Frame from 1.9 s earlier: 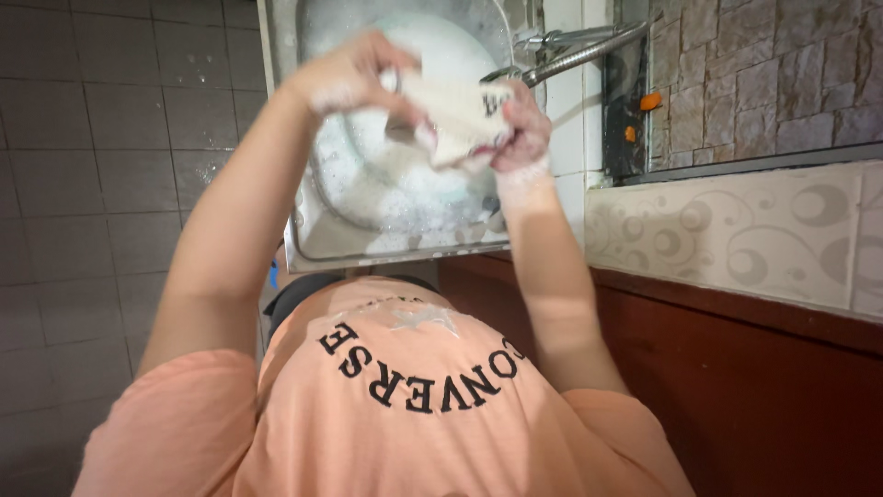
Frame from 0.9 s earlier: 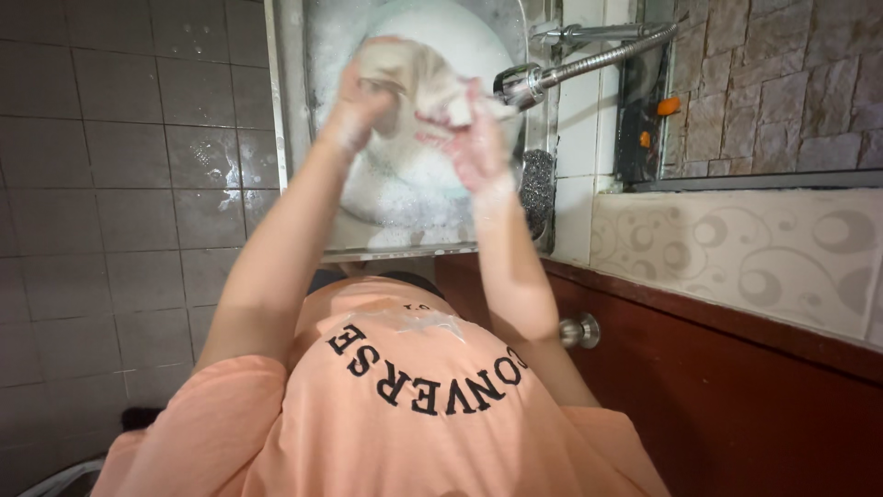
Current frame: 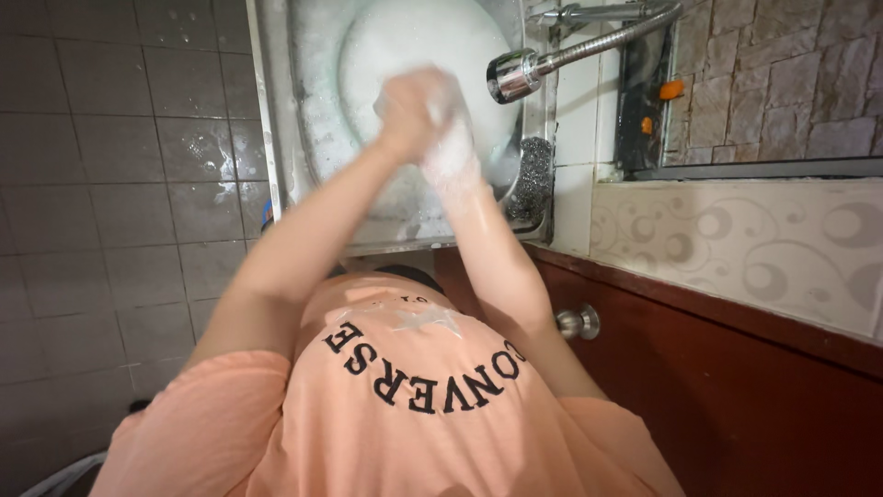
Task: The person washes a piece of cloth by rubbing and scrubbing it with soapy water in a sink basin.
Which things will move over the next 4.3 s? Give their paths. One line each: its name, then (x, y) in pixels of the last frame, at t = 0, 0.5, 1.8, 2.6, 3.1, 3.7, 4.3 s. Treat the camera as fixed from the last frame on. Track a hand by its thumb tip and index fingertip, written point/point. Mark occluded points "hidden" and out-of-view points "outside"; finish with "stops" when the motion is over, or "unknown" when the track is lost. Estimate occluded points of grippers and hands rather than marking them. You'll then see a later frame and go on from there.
cream sock with dark print: (444, 113) (415, 93) (438, 124) (446, 106) (420, 122) (424, 122) (425, 129)
left hand: (448, 103)/(446, 78) (371, 54)/(359, 49) (417, 172)/(427, 159) (447, 119)/(441, 85) (389, 82)/(389, 60) (438, 99)/(430, 83) (431, 105)/(427, 102)
right hand: (440, 87)/(416, 77) (449, 105)/(420, 92) (483, 108)/(428, 93) (454, 103)/(436, 85) (457, 103)/(442, 92) (462, 95)/(445, 95) (445, 119)/(428, 108)

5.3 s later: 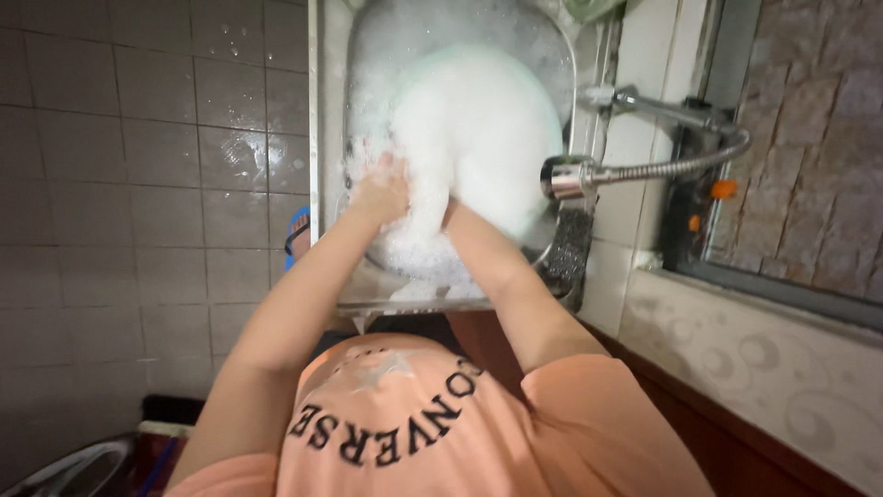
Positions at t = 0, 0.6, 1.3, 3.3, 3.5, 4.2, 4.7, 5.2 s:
cream sock with dark print: hidden hidden (477, 240) (483, 222) (470, 228) (468, 222) (472, 231) (453, 252)
left hand: (408, 199)/(407, 170) (412, 198)/(423, 164) (440, 187)/(442, 182) (507, 206)/(501, 202) (503, 246)/(511, 230) (484, 198)/(482, 196) (468, 239)/(489, 206) (492, 210)/(511, 186)
right hand: (455, 136)/(432, 128) (447, 150)/(422, 144) (540, 266)/(485, 223) (492, 206)/(488, 193) (506, 211)/(488, 195) (496, 226)/(488, 222) (512, 215)/(506, 195) (506, 213)/(489, 194)

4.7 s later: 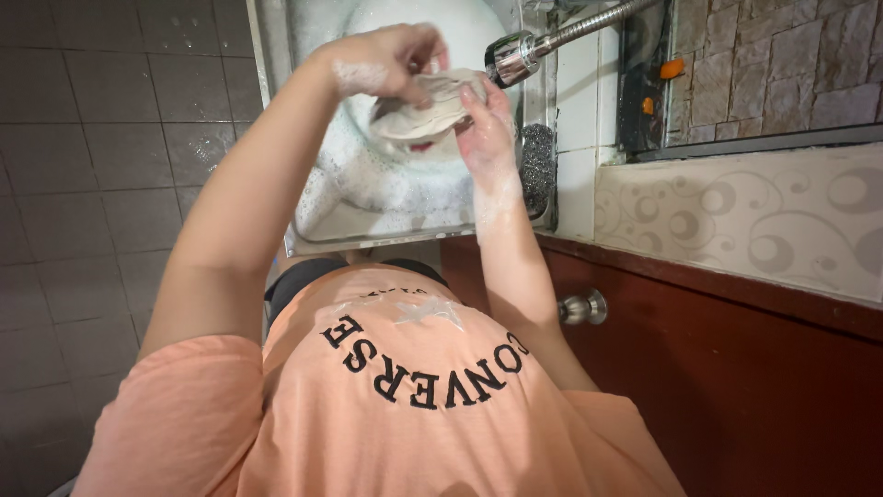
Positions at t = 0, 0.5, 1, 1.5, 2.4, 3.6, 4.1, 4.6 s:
cream sock with dark print: (428, 110) (411, 125) (420, 114) (412, 76) (425, 90) (420, 122) (401, 116) (396, 89)
left hand: (422, 108)/(438, 76) (437, 67)/(449, 31) (430, 81)/(429, 69) (384, 30)/(384, 27) (405, 79)/(402, 70) (429, 74)/(426, 73) (447, 119)/(443, 115) (432, 75)/(426, 72)
right hand: (463, 90)/(456, 77) (454, 79)/(436, 66) (454, 72)/(433, 58) (467, 74)/(455, 75) (477, 51)/(443, 61) (427, 77)/(405, 88) (434, 98)/(423, 80) (429, 97)/(414, 84)

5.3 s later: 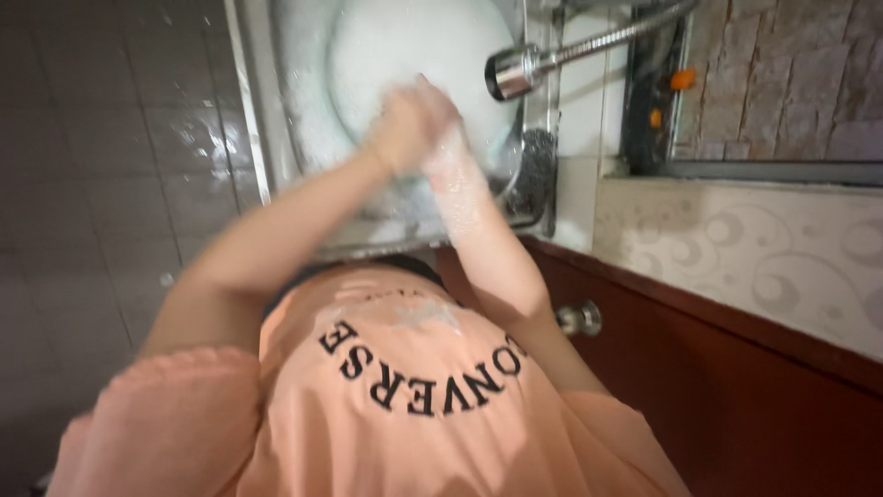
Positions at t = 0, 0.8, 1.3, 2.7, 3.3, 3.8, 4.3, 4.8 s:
cream sock with dark print: (393, 117) (414, 112) (415, 77) (410, 93) (409, 76) (374, 79) (418, 89) (403, 81)
left hand: (429, 80)/(425, 75) (441, 75)/(436, 74) (400, 23)/(381, 40) (398, 104)/(401, 96) (467, 83)/(474, 70) (466, 81)/(467, 71) (453, 78)/(449, 72) (440, 51)/(430, 47)
right hand: (426, 82)/(408, 89) (439, 86)/(426, 84) (452, 63)/(433, 80) (466, 40)/(446, 66) (441, 50)/(422, 33) (447, 57)/(427, 37) (442, 65)/(428, 40) (436, 56)/(425, 44)

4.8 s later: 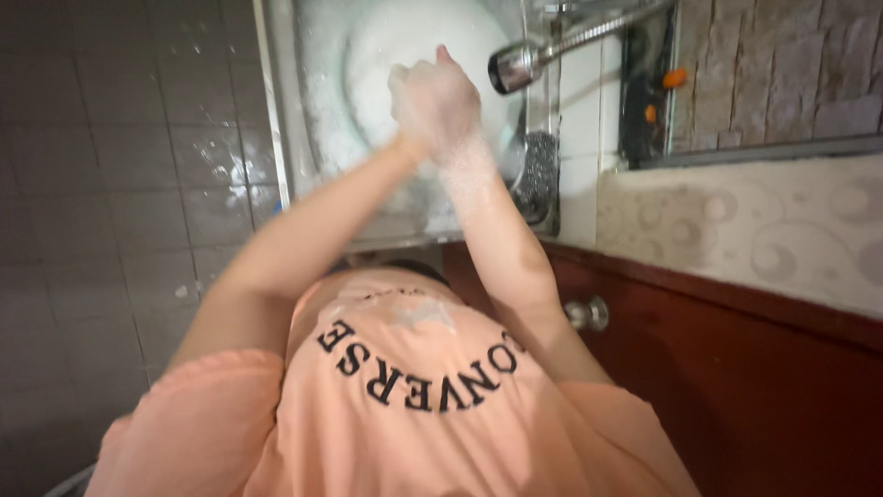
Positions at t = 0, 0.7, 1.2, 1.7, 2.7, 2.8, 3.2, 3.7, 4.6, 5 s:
cream sock with dark print: (407, 86) (400, 88) (404, 111) (426, 102) (417, 118) (431, 125) (439, 125) (434, 121) hidden hidden
left hand: (441, 56)/(432, 53) (389, 86)/(388, 70) (457, 82)/(452, 78) (446, 74)/(442, 69) (438, 76)/(416, 92) (418, 131)/(407, 123) (463, 149)/(438, 102) (443, 108)/(437, 103) (389, 114)/(381, 94) (390, 119)/(383, 98)
right hand: (437, 60)/(427, 52) (448, 63)/(428, 49) (453, 76)/(432, 67) (441, 73)/(416, 65) (436, 95)/(413, 103) (457, 89)/(435, 102) (450, 111)/(432, 105) (433, 111)/(430, 97) (439, 135)/(434, 142) (454, 126)/(442, 121)

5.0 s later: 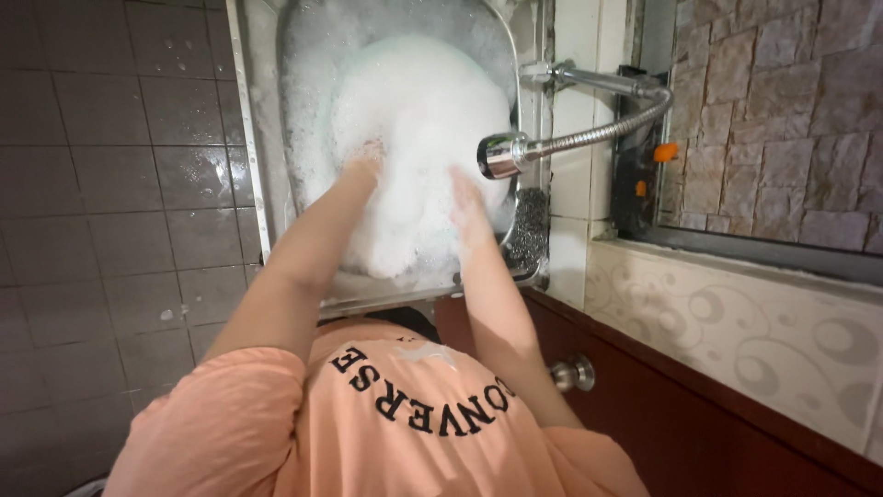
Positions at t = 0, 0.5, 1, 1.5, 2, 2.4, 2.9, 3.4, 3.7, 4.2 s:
cream sock with dark print: hidden (410, 179) (420, 187) (417, 170) (442, 168) (427, 178) (403, 177) (429, 180) (477, 169) (455, 167)
left hand: (384, 166)/(377, 143) (478, 230)/(481, 203) (410, 167)/(403, 174) (411, 180)/(411, 158) (425, 149)/(424, 136) (475, 142)/(464, 150) (482, 134)/(473, 130) (475, 97)/(465, 108) (468, 216)/(466, 172) (469, 190)/(453, 159)
right hand: (448, 180)/(437, 171) (445, 173)/(429, 155) (441, 165)/(437, 162) (428, 159)/(427, 137) (475, 145)/(462, 149) (452, 136)/(438, 117) (450, 140)/(427, 134) (431, 183)/(453, 142) (505, 138)/(509, 116) (449, 181)/(460, 154)

